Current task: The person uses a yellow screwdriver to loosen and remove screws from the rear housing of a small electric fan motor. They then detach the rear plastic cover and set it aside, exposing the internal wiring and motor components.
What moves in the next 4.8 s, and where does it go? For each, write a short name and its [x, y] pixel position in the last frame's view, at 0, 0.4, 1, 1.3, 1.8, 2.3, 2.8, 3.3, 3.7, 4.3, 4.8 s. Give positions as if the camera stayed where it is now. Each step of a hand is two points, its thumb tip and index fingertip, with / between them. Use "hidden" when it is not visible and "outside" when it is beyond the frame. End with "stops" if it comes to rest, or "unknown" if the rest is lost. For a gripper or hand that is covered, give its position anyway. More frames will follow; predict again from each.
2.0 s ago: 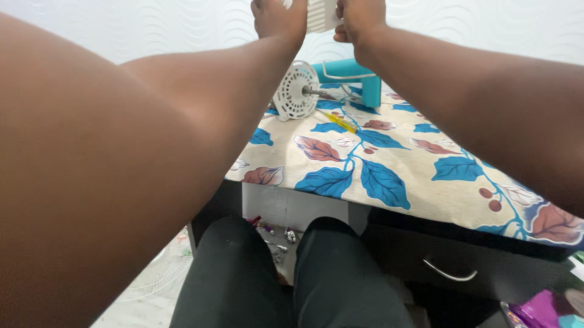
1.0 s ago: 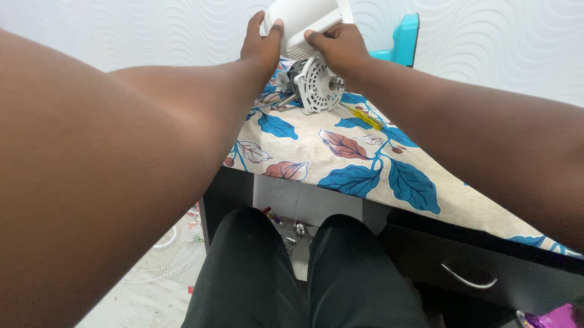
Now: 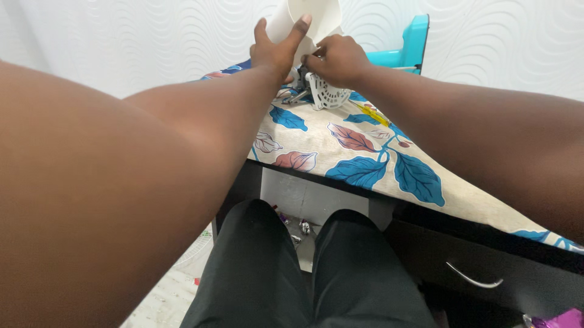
white plastic rear motor cover: [303, 22] [301, 25] [273, 35] [275, 36] [284, 40] [287, 40] [284, 37] [276, 37] [280, 36] [283, 36] [296, 39]
fan motor with white vented front plate: [321, 85] [324, 86] [327, 83] [331, 83] [331, 82] [332, 80] [326, 80] stops
left hand: [305, 22]/[262, 18] [300, 36]/[265, 25] [268, 52]/[253, 51] [267, 59]/[249, 53] [276, 64]/[251, 56] [269, 56]/[254, 35] [270, 49]/[253, 25] [262, 52]/[244, 33] [276, 50]/[263, 34] [283, 53]/[258, 45] [278, 55]/[269, 51]
right hand: [305, 60]/[314, 60] [301, 67]/[315, 60] [310, 65]/[314, 59] [320, 63]/[321, 57] [325, 64]/[328, 52] [314, 71]/[331, 51] [327, 61]/[325, 44] [324, 64]/[322, 51] stops

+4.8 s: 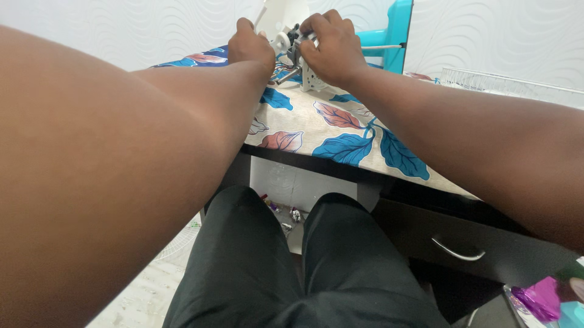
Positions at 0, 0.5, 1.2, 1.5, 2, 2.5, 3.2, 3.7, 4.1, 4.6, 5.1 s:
white plastic rear motor cover: [279, 18] [283, 17] [283, 21] [281, 23] [281, 28] [287, 31] [285, 29] [289, 27] [291, 27] [301, 28] [295, 33]
fan motor with white vented front plate: [308, 60] [312, 57] [309, 57] [310, 59] [307, 58] [313, 58] [310, 57] [314, 52] [318, 47] [320, 51] [315, 55]
left hand: [261, 35]/[252, 31] [270, 37]/[261, 25] [276, 38]/[268, 19] [277, 40]/[274, 29] [277, 43]/[264, 36] [277, 39]/[266, 36] [282, 43]/[266, 35] [286, 39]/[272, 37] [287, 39]/[274, 35] [298, 41]/[288, 42] [281, 40]/[272, 44]
right hand: [307, 45]/[305, 31] [316, 47]/[314, 29] [309, 44]/[307, 29] [300, 43]/[306, 20] [316, 39]/[330, 31] [322, 68]/[342, 41] [323, 53]/[331, 42] [329, 44]/[343, 36] [340, 39]/[350, 37] [335, 43]/[350, 40] [326, 51]/[350, 37]

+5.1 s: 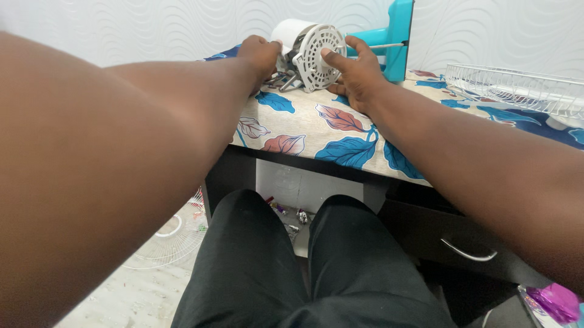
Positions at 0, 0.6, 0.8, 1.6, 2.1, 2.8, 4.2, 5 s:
left hand: [279, 44]/[271, 48] [270, 45]/[273, 50] [269, 36]/[264, 50] [271, 32]/[259, 47] [275, 25]/[254, 44] [267, 13]/[266, 38] [258, 44]/[228, 70] [269, 23]/[251, 38]
right hand: [325, 54]/[348, 39] [323, 55]/[338, 44] [325, 54]/[337, 43] [329, 49]/[338, 41] [333, 44]/[339, 39] [344, 36]/[345, 41] [341, 40]/[339, 38] [330, 47]/[351, 37]

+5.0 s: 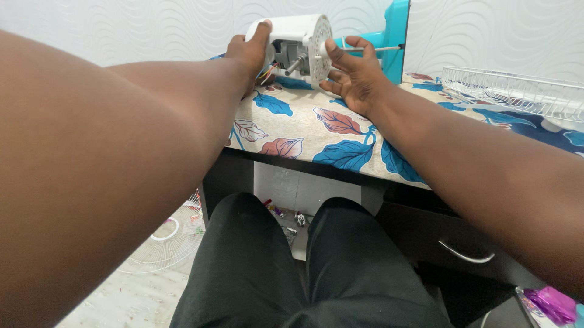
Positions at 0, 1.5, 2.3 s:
left hand: [268, 23]/[249, 38] [266, 21]/[263, 39] [264, 25]/[255, 38]
right hand: [329, 47]/[350, 38] [313, 60]/[330, 42] [323, 52]/[331, 53]

